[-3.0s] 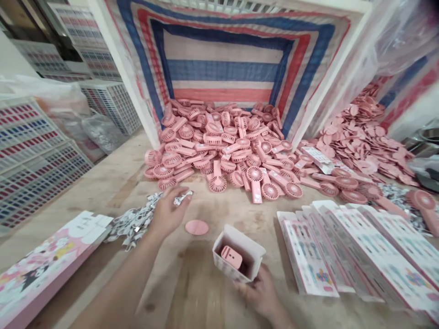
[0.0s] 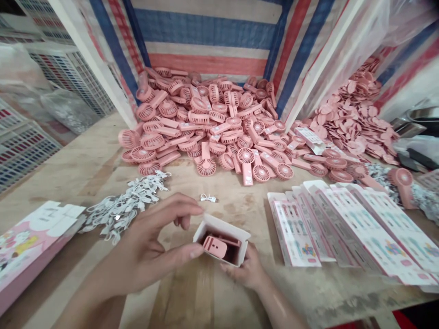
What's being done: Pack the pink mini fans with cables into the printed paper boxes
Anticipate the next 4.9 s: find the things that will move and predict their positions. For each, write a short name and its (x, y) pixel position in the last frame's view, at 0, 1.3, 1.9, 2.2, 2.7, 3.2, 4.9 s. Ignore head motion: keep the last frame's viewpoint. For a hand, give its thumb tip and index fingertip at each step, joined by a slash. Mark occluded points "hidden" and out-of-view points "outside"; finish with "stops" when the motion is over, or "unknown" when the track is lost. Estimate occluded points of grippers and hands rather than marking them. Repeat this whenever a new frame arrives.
printed paper box: (222, 242) (233, 248) (281, 211) (309, 232) (328, 239) (334, 247) (334, 247)
pink mini fan: (216, 247) (227, 263) (277, 195) hidden hidden hidden hidden
left hand: (196, 240)/(205, 215) (228, 260)/(229, 228) (290, 227)/(281, 204) (304, 228)/(291, 215) (328, 233)/(312, 222) (233, 207)/(236, 199) (218, 256)/(203, 207)
right hand: (221, 267)/(219, 243) (212, 267)/(210, 264) (218, 266)/(208, 254) (218, 259)/(214, 241) unknown

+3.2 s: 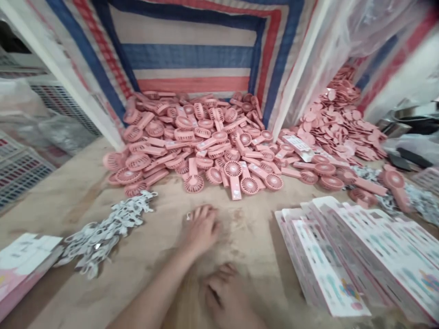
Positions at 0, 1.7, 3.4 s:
printed paper box: hidden (167, 291) (296, 307)
left hand: (220, 226)/(224, 217) (167, 302)/(164, 240) (251, 286)/(266, 281)

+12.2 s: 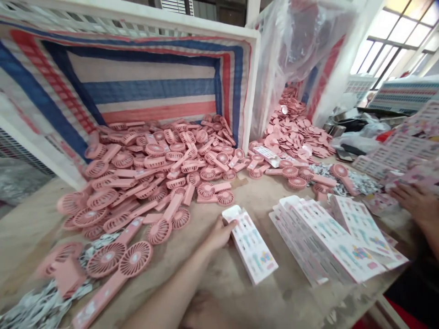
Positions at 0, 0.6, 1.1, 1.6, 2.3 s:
printed paper box: (251, 245) (231, 244) stops
left hand: (234, 217)/(233, 220) outside outside/(57, 310) outside outside

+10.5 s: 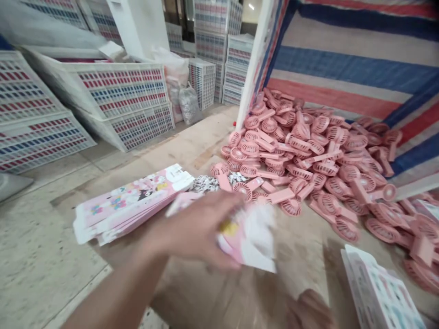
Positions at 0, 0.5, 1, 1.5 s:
printed paper box: (237, 233) (350, 282) (345, 293) (330, 285)
left hand: (234, 261)/(246, 199) outside/(354, 270) (347, 287)/(351, 269) (337, 292)/(342, 293)

